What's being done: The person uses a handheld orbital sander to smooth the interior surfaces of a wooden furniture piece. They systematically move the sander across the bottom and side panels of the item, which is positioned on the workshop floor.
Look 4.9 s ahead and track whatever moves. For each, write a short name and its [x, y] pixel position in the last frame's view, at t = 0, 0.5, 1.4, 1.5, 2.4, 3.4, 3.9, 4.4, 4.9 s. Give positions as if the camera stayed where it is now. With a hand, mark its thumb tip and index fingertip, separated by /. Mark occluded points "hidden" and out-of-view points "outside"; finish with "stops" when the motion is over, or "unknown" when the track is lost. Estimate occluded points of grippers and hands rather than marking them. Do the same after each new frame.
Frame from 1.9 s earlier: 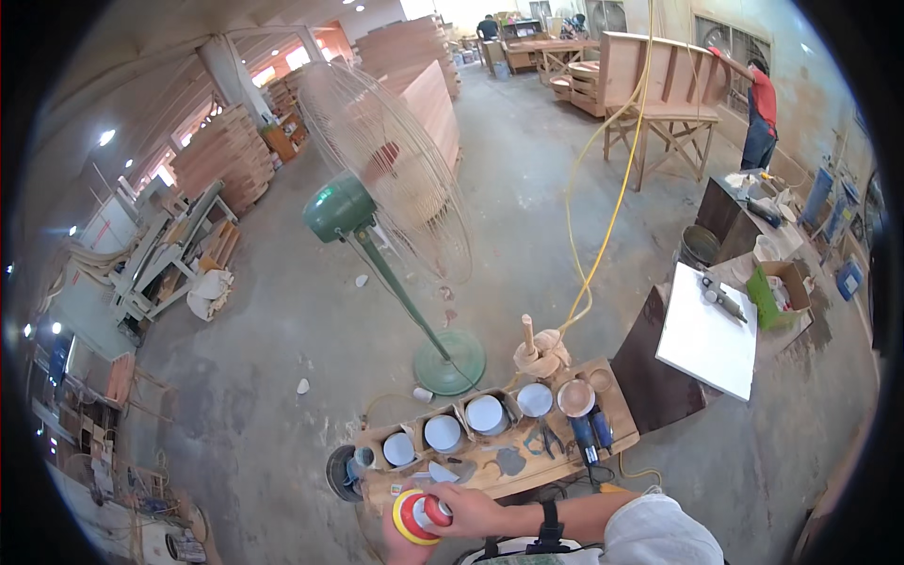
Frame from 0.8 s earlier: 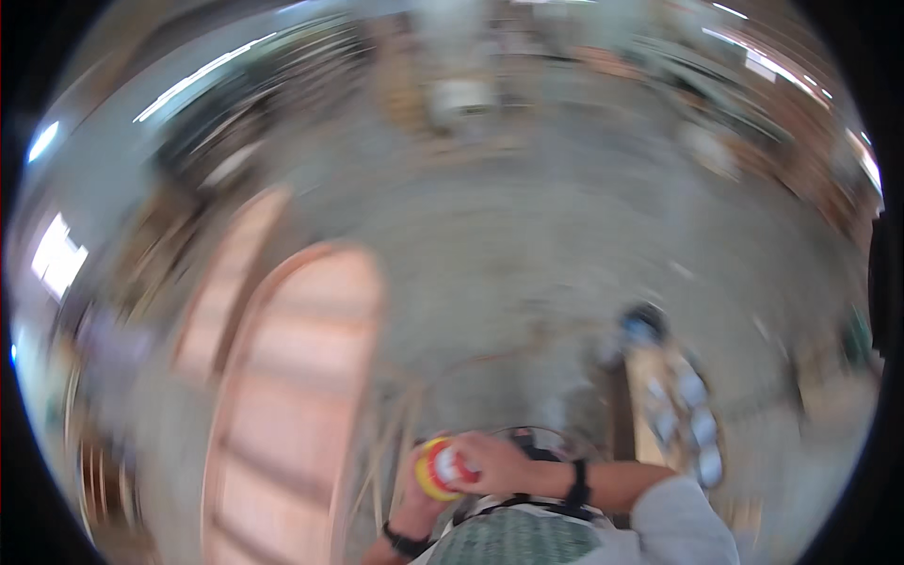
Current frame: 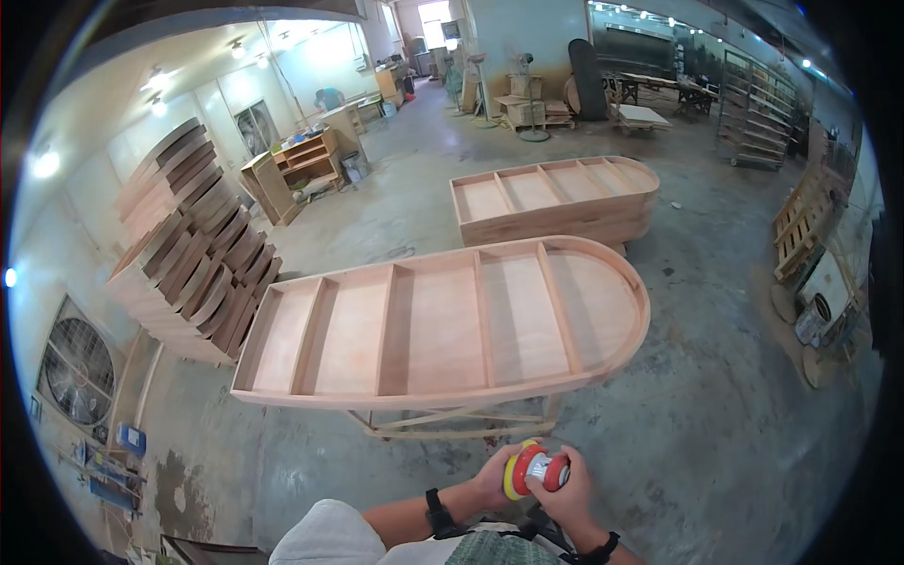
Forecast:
red and yellow orbital sander: [535, 470] [508, 439] [603, 361] [597, 358] [540, 372] [555, 371] [470, 391] [446, 383] [413, 391]
left hand: [520, 442]/[543, 443] [491, 406]/[518, 408] [466, 401]/[450, 390] [466, 402]/[450, 391] [473, 399]/[453, 392] [473, 399]/[452, 392] [450, 406]/[435, 385] [356, 404]/[343, 393] [357, 404]/[344, 394]
right hand: [529, 481]/[564, 452] [502, 444]/[532, 417] [605, 366]/[614, 343] [600, 366]/[607, 343] [530, 366]/[540, 359] [549, 371]/[553, 352] [468, 387]/[472, 373] [437, 378]/[451, 369] [408, 381]/[419, 370]

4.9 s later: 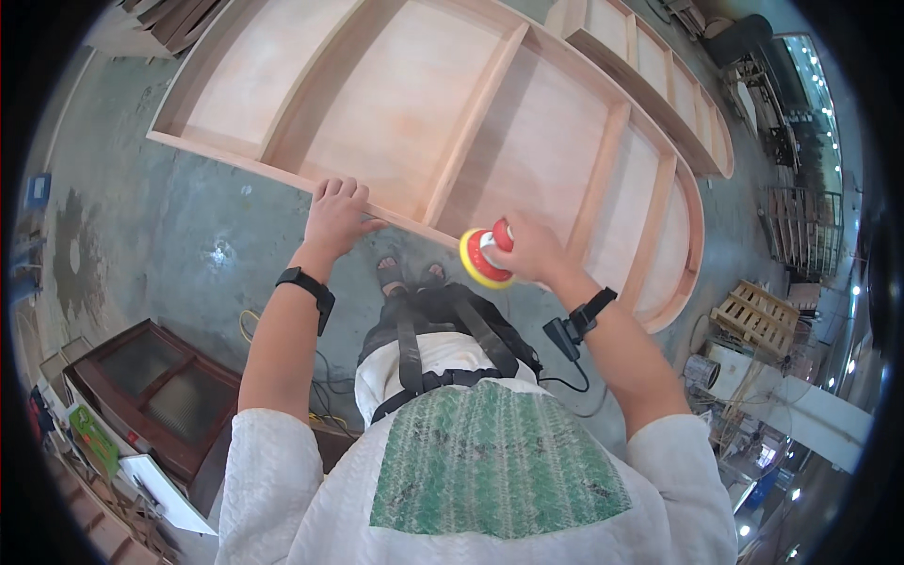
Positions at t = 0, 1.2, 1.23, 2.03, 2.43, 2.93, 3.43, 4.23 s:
red and yellow orbital sander: [489, 253] [545, 270] [537, 266] [375, 204] [338, 186] [292, 170] [360, 188] [230, 167]
left hand: [381, 223]/[363, 195] [380, 227]/[362, 200] [379, 225]/[361, 196] [227, 169]/[216, 151] [228, 167]/[218, 150] [230, 166]/[220, 150] [227, 167]/[217, 150] [216, 165]/[218, 141]
right hand: [493, 239]/[508, 221] [541, 260]/[552, 247] [533, 257]/[543, 243] [368, 190]/[399, 174] [331, 170]/[366, 156] [283, 153]/[316, 144] [348, 175]/[382, 162] [229, 177]/[244, 142]

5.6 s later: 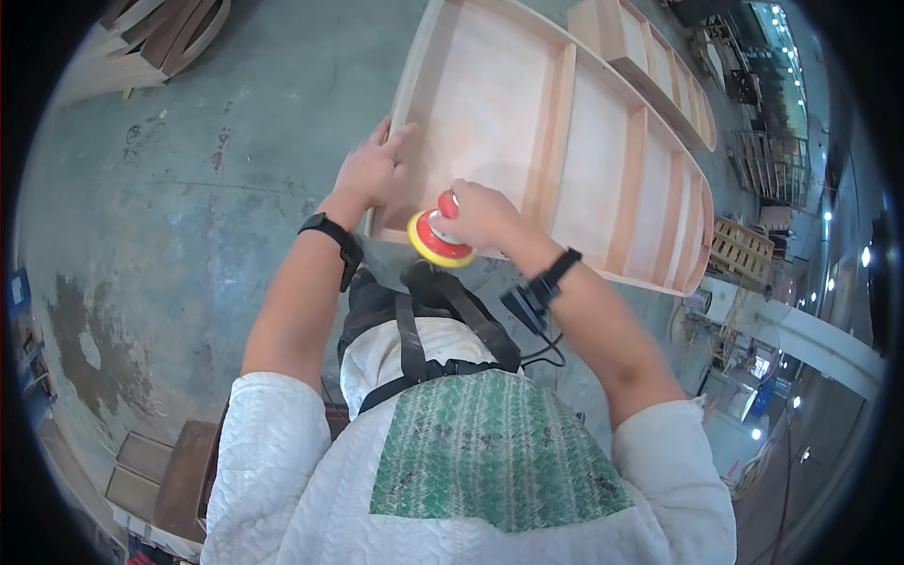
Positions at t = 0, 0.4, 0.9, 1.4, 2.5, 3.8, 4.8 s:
red and yellow orbital sander: [442, 232] [516, 249] [480, 260] [613, 283] [430, 244] [549, 283] [688, 270]
left hand: [397, 165]/[411, 127] [397, 164]/[412, 125] [392, 160]/[407, 119] [392, 161]/[401, 119] [399, 167]/[390, 158] [411, 243]/[396, 212] [622, 381]/[607, 340]
right hand: [439, 225]/[457, 201] [514, 239]/[528, 227] [462, 256]/[475, 230] [608, 278]/[625, 270] [397, 275]/[414, 239] [501, 285]/[520, 261] [663, 261]/[690, 255]

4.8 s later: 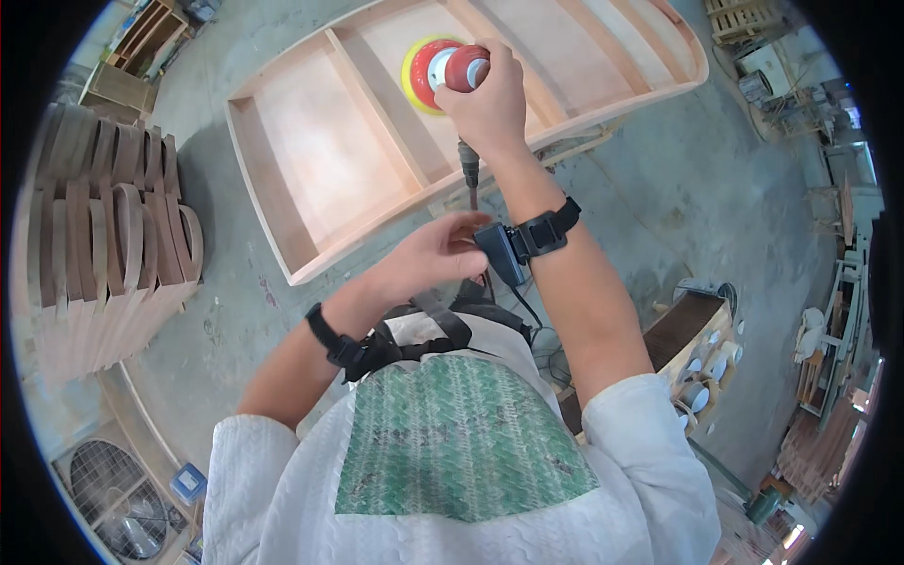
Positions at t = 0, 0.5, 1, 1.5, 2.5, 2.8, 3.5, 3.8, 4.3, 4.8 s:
red and yellow orbital sander: [444, 72] [414, 79] [373, 127] [362, 174] [325, 172] [308, 187] [308, 187] [308, 187] [331, 173] [355, 193]
left hand: [487, 256]/[489, 217] [473, 261]/[493, 224] [457, 258]/[471, 229] [233, 204]/[252, 189] [232, 173]/[250, 180] [234, 167]/[249, 174] [260, 157]/[274, 167] [265, 188]/[273, 196] [327, 287]/[305, 261] [326, 271]/[315, 263]
right hand: [442, 94]/[478, 49] [419, 90]/[465, 55] [396, 144]/[406, 87] [386, 177]/[392, 128] [334, 228]/[321, 189] [278, 309]/[284, 289] [288, 312]/[290, 286] [336, 253]/[339, 225] [344, 196]/[328, 179] [383, 197]/[378, 162]

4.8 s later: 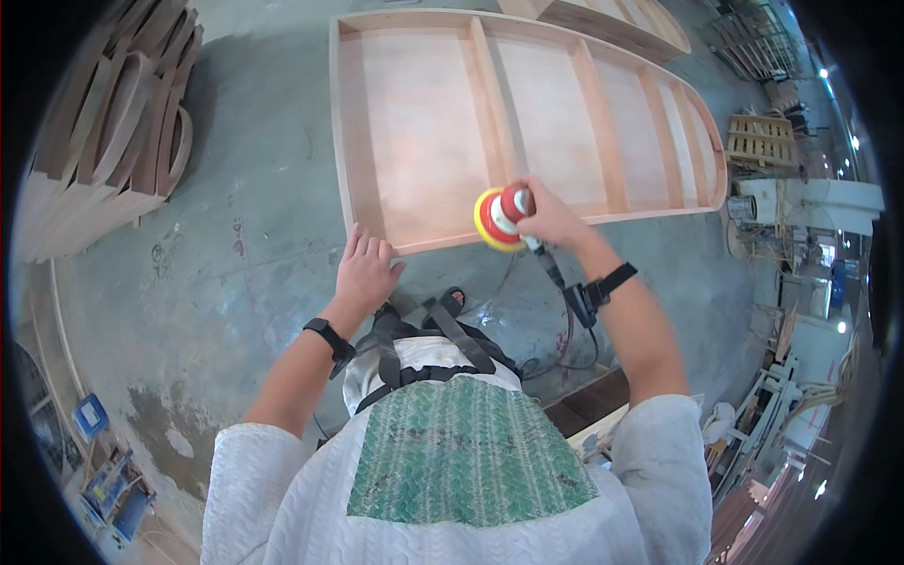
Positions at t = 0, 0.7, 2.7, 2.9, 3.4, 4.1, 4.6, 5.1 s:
red and yellow orbital sander: [504, 215] [529, 238] [642, 228] [654, 226] [672, 220] [677, 210] [696, 216] [703, 216]
left hand: [397, 265]/[385, 251] [444, 253]/[429, 245] [532, 238]/[520, 206] [543, 243]/[533, 211] [583, 236]/[578, 213] [609, 231]/[605, 215] [620, 223]/[614, 193] [639, 226]/[636, 201]
right hand: [512, 225]/[508, 186] [508, 267]/[529, 238] [607, 256]/[616, 230] [615, 246]/[623, 226] [635, 235]/[647, 216] [653, 231]/[665, 211] [667, 231]/[678, 213] [676, 231]/[686, 215]

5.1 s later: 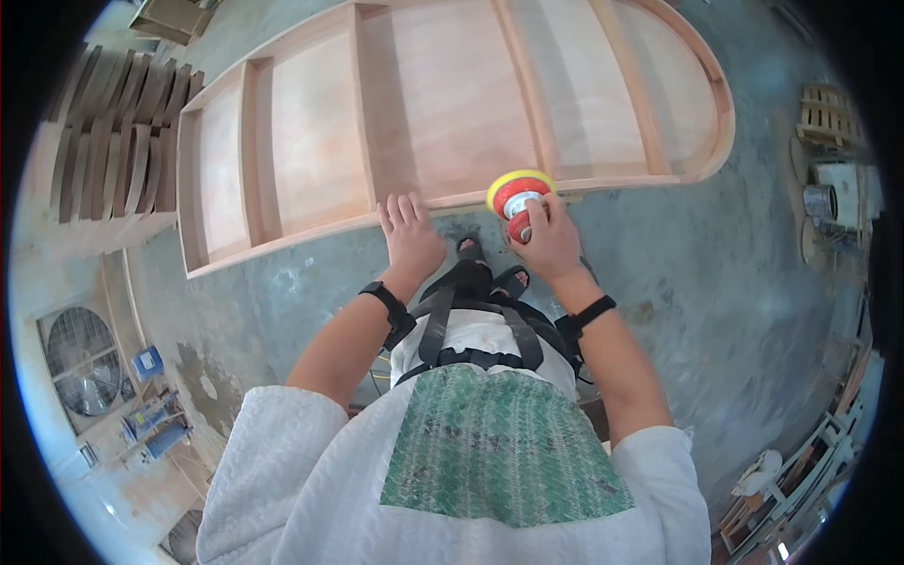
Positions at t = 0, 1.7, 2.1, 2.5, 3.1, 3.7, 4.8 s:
red and yellow orbital sander: [521, 203] [676, 191] [695, 187] [724, 177] [720, 74] outside outside
left hand: [433, 231]/[412, 195] [526, 209]/[520, 188] [521, 213]/[516, 188] [527, 217]/[515, 192] [485, 77]/[463, 66] [484, 57]/[462, 39] [491, 60]/[468, 39]
right hand: [515, 234]/[526, 201] [673, 215]/[687, 187] [688, 206]/[709, 187] [722, 180]/[724, 177] [725, 67]/[733, 72] outside outside

